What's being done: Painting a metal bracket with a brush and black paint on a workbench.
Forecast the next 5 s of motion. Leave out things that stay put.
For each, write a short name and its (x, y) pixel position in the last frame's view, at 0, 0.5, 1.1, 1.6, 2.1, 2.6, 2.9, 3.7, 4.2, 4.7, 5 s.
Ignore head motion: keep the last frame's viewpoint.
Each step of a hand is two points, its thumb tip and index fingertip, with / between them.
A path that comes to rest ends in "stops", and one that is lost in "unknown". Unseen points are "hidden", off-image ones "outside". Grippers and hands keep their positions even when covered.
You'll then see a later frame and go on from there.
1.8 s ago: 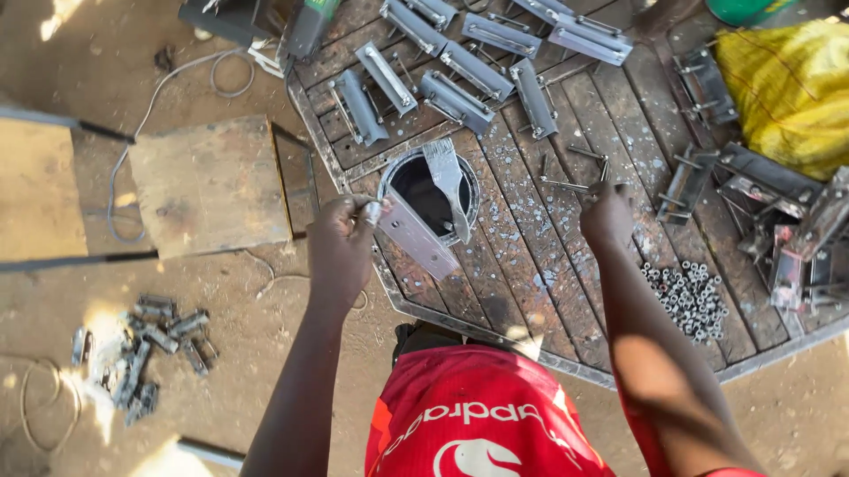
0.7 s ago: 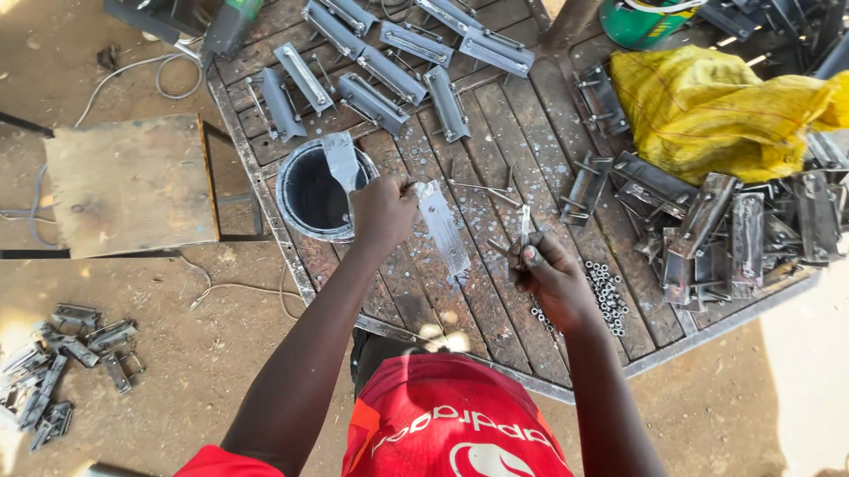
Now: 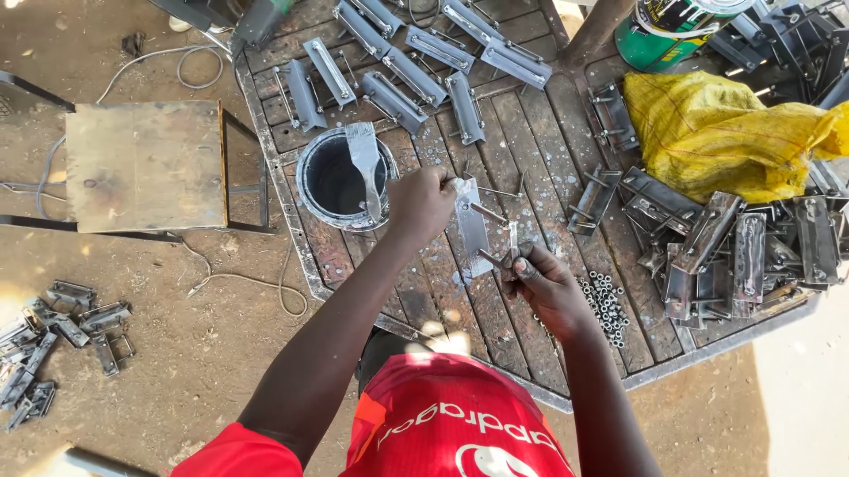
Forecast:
grey metal angle bracket: (472, 228) (478, 230) (476, 227) (480, 226) (483, 226) (483, 224) (484, 225) (486, 225) (488, 218) (487, 227) (477, 239)
left hand: (452, 187)/(456, 190) (454, 186)/(460, 190) (451, 188)/(455, 190) (458, 185)/(462, 188) (463, 187)/(465, 188) (466, 184)/(469, 186) (467, 184)/(469, 188) (467, 184)/(470, 189) (467, 183)/(470, 186) (473, 197)/(472, 193) (456, 209)/(458, 206)
right hand: (520, 263)/(511, 262) (514, 266)/(508, 266) (512, 266)/(505, 269) (513, 258)/(497, 253) (509, 256)/(502, 278) (514, 258)/(509, 281) (512, 257)/(508, 280) (512, 256)/(508, 280) (503, 260)/(502, 281) (499, 267)/(500, 267) (505, 263)/(504, 246)

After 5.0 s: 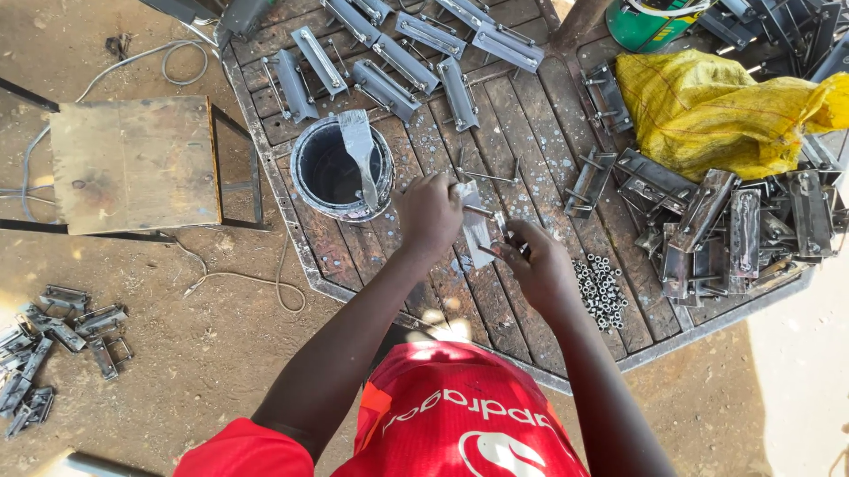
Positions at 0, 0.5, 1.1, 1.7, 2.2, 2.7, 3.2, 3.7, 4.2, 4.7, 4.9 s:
grey metal angle bracket: (475, 225) (462, 256) (459, 260) (463, 263) (456, 239) (422, 243) (434, 228) (451, 227) (453, 228) (461, 229) (466, 223)
thin metal bar with two bolts: (503, 233) (485, 258) (474, 270) (469, 267) (447, 260) (419, 250) (428, 236) (445, 237) (449, 243) (460, 229) (464, 224)
thin metal bar with two bolts: (488, 178) (488, 178) (488, 178) (488, 178) (488, 178) (478, 176) (523, 167) (521, 206) (523, 221) (513, 227) (512, 233)
left hand: (453, 195)/(455, 193) (437, 236)/(435, 237) (441, 241)/(437, 241) (452, 245)/(447, 244) (422, 238)/(427, 237) (412, 238)/(411, 243) (426, 211)/(423, 210) (444, 206)/(445, 207) (452, 221)/(450, 219) (454, 206)/(450, 210) (447, 192)/(443, 196)
right hand: (504, 248)/(503, 230) (488, 268)/(485, 258) (481, 280)/(478, 272) (471, 269)/(468, 262) (496, 213)/(493, 204) (490, 199)/(486, 200) (520, 212)/(507, 200) (510, 230)/(497, 217) (515, 245)/(513, 230) (479, 236)/(481, 232) (503, 225)/(498, 222)

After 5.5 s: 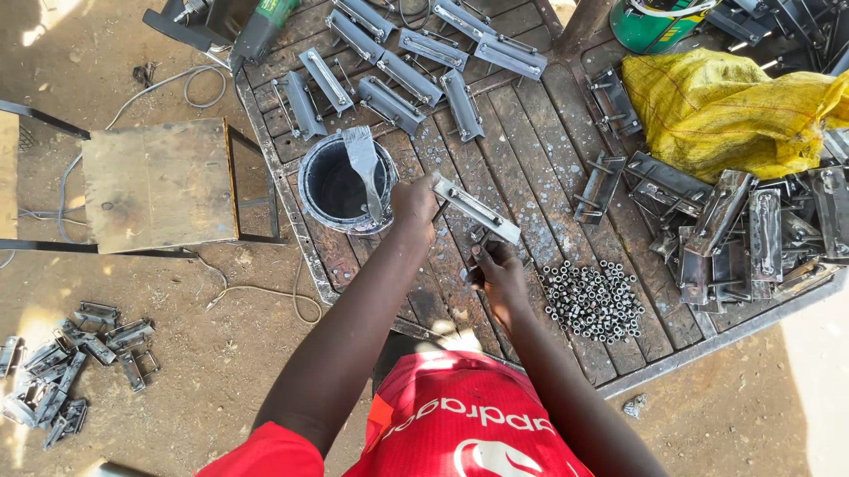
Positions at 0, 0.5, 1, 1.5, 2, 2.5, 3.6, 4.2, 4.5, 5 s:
grey metal angle bracket: (476, 211) (507, 223) (494, 227) (468, 235) (363, 249) (273, 227) (262, 182) (264, 169) (268, 167) (263, 159)
thin metal bar with two bolts: (474, 205) hidden hidden hidden hidden hidden hidden (282, 164) (285, 160) (284, 152)
thin metal bar with two bolts: (482, 248) (497, 256) (496, 259) (486, 334) (452, 254) hidden (466, 238) stops
paint-covered paintbrush: (363, 167) (363, 167) (363, 167) (363, 167) (363, 167) (358, 159) (344, 168) (372, 170) (373, 178) (363, 177)
left hand: (435, 183)/(429, 188) (495, 220)/(472, 228) (512, 239)/(486, 251) (466, 255)/(435, 214) (336, 250)/(337, 258) (244, 226)/(254, 220) (222, 156)/(258, 188) (234, 153)/(263, 171) (241, 151)/(262, 166) (226, 137)/(263, 157)
right hand: (478, 250)/(479, 251) (509, 245)/(504, 251) (501, 253)/(495, 255) (487, 322)/(481, 310) (445, 257)/(441, 243) (365, 192)/(353, 189) (333, 171)/(340, 166) (391, 160)/(386, 172) (398, 167)/(395, 176) (388, 164)/(385, 173)

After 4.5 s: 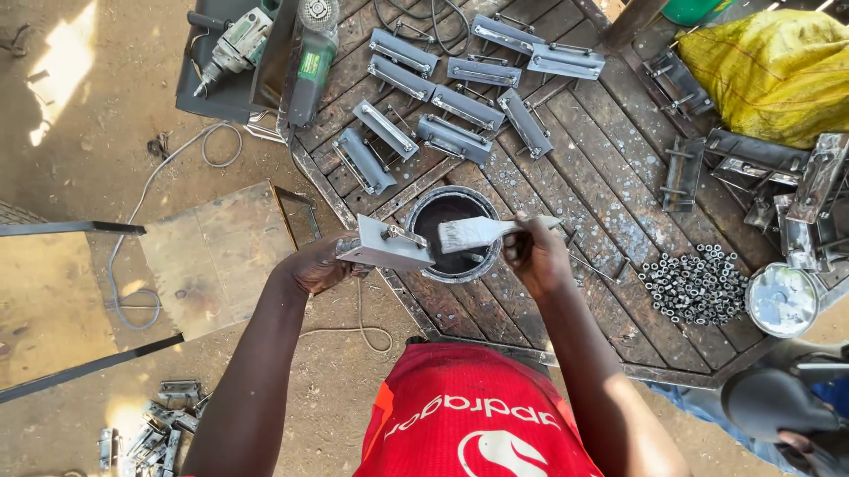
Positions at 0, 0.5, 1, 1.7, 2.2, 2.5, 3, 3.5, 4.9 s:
grey metal angle bracket: (389, 246) (395, 246) (394, 238) (418, 272) (443, 287) (450, 280) (454, 277) (448, 267) (434, 216)
thin metal bar with two bolts: (593, 266) (593, 266) (593, 266) (593, 266) (593, 266) (593, 266) (593, 266) hidden (558, 237)
paint-covered paintbrush: (488, 232) (481, 234) (494, 242) (524, 222) (497, 208) (516, 197) (529, 188) (520, 178) (468, 208)
left hand: (365, 240)/(379, 245) (363, 237)/(387, 240) (361, 228)/(383, 235) (392, 299)/(420, 247) (428, 274)/(459, 272) (425, 274)/(456, 275) (414, 291)/(461, 269) (413, 293)/(451, 244) (383, 200)/(428, 251)
right hand: (517, 218)/(515, 226) (509, 218)/(507, 227) (520, 228)/(518, 236) (549, 206)/(543, 223) (508, 167)/(509, 187) (528, 156)/(531, 175) (550, 160)/(547, 173) (544, 183)/(535, 175) (557, 247)/(556, 238)

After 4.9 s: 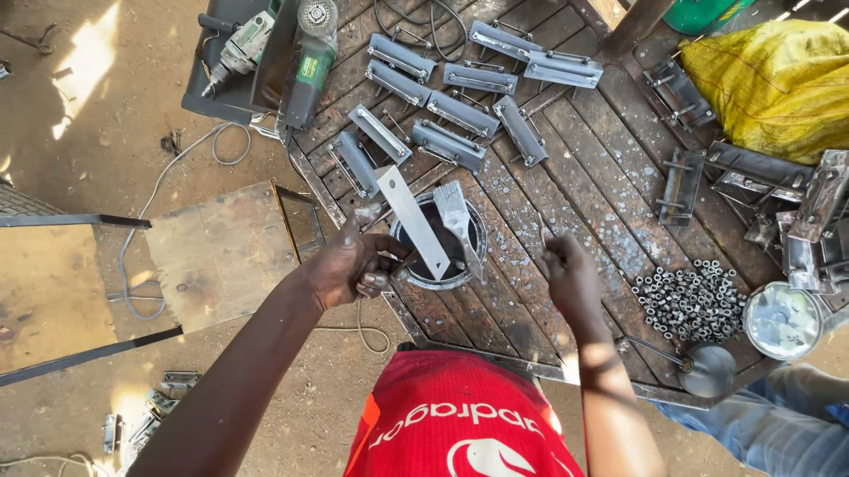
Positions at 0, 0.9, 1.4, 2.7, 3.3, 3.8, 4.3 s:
grey metal angle bracket: (413, 221) (418, 234) (430, 239) (417, 231) (415, 189) (446, 123) (502, 84)
thin metal bar with two bolts: (547, 245) (451, 245) (450, 252) (418, 230) (416, 182) (450, 123) (507, 87)
left hand: (360, 204)/(407, 256) (381, 214)/(410, 266) (394, 218)/(419, 268) (371, 214)/(421, 268) (379, 166)/(408, 218) (382, 87)/(386, 99) (435, 11)/outside
right hand: (544, 256)/(544, 247) (460, 231)/(445, 221) (459, 240)/(442, 231) (424, 266)/(438, 222) (420, 212)/(432, 174) (460, 152)/(471, 123) (506, 114)/(523, 92)

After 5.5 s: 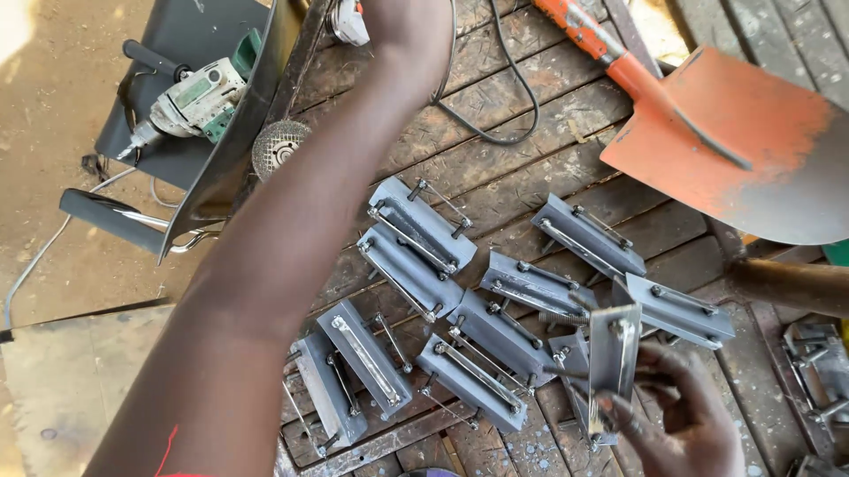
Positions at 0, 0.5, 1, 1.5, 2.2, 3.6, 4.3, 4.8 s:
grey metal angle bracket: (612, 371) (515, 178) (461, 156) (459, 179) stops
thin metal bar with two bolts: (621, 364) (520, 180) (455, 158) (411, 187) (411, 187) hidden hidden hidden
teal angle grinder with black cord: (356, 19) outside outside hidden hidden hidden hidden hidden
unpainted metal angle bracket: (772, 444) (772, 444) (772, 444) (772, 444) (751, 379) outside outside outside
left hand: (463, 84)/(454, 94) (427, 30)/(439, 31) (280, 291)/(307, 273) outside outside outside outside outside
right hand: (605, 406)/(630, 352) (524, 220)/(557, 176) (483, 194)/(508, 129) (547, 454)/(552, 420) outside outside outside outside

